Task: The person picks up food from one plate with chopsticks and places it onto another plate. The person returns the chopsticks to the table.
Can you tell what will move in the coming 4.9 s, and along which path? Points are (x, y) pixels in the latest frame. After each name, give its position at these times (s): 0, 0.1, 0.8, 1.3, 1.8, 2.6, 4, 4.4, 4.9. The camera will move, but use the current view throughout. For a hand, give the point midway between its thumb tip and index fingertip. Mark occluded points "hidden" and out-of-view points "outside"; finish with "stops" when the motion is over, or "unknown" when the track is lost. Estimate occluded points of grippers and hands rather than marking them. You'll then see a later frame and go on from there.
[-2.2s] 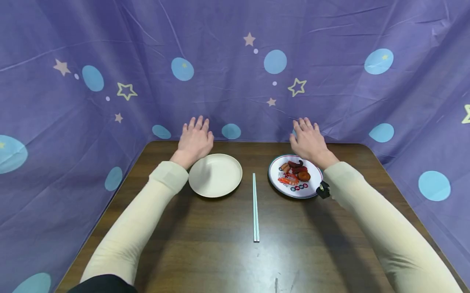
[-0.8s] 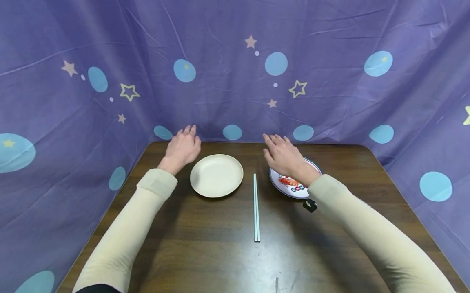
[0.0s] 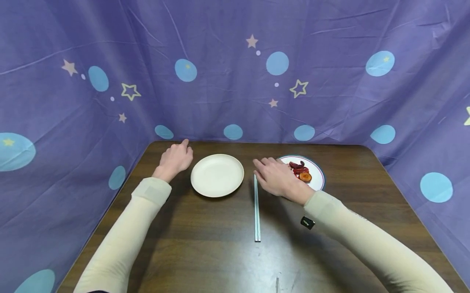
left hand: (183, 142) (183, 144) (186, 162) (187, 169) stops
right hand: (249, 167) (250, 172) (252, 199) (253, 214) (254, 218) (253, 220) (250, 227) stops

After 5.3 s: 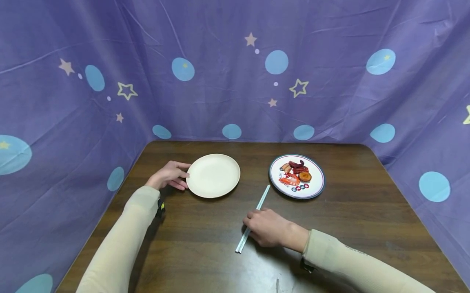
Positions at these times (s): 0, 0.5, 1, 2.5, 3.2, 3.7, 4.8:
right hand: (245, 231) (241, 234) (237, 235) (234, 232) (233, 233) (233, 233) (239, 225)

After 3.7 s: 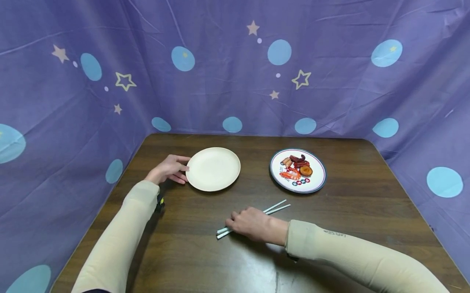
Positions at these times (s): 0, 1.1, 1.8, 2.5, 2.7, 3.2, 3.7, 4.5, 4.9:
pair of pale green chopsticks: (253, 219) (257, 213) (254, 202) (256, 188) (263, 185) (269, 191) (268, 194) (273, 195) (275, 198)
right hand: (233, 227) (238, 219) (243, 204) (248, 187) (253, 180) (260, 184) (259, 193) stops

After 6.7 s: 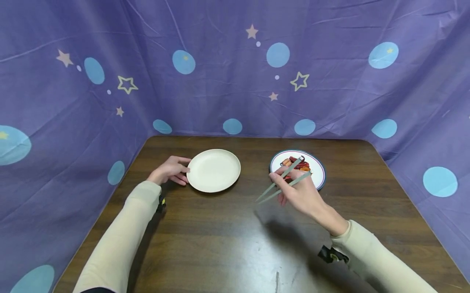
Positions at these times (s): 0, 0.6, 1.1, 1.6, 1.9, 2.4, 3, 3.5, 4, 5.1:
pair of pale green chopsticks: (281, 185) (287, 172) (291, 166) (298, 158) (303, 153) (314, 143) (322, 140) (323, 140) (324, 146) (321, 154)
right hand: (266, 179) (275, 164) (281, 158) (290, 149) (296, 143) (307, 133) (317, 129) (319, 130) (317, 137) (312, 147)

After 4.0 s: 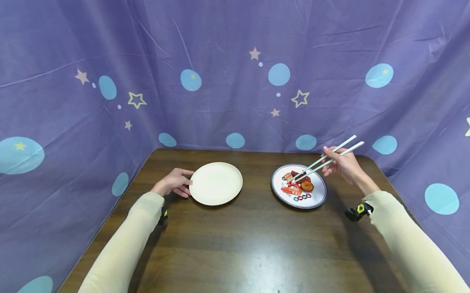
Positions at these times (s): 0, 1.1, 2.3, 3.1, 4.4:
right hand: (317, 152) (313, 162) stops

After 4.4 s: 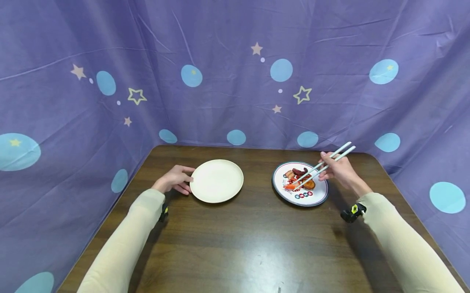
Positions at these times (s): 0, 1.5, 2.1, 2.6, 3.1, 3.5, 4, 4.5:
pair of pale green chopsticks: (322, 166) (323, 160) (318, 158) (312, 155) (305, 152) (296, 153) (290, 154) (282, 153)
orange-red shrimp: (293, 186) (290, 176) (287, 172) (281, 169) (273, 168) (265, 168) (259, 168) (252, 169)
right hand: (315, 158) (316, 153) (315, 150) (309, 147) (300, 145) (292, 144) (286, 145) (278, 144)

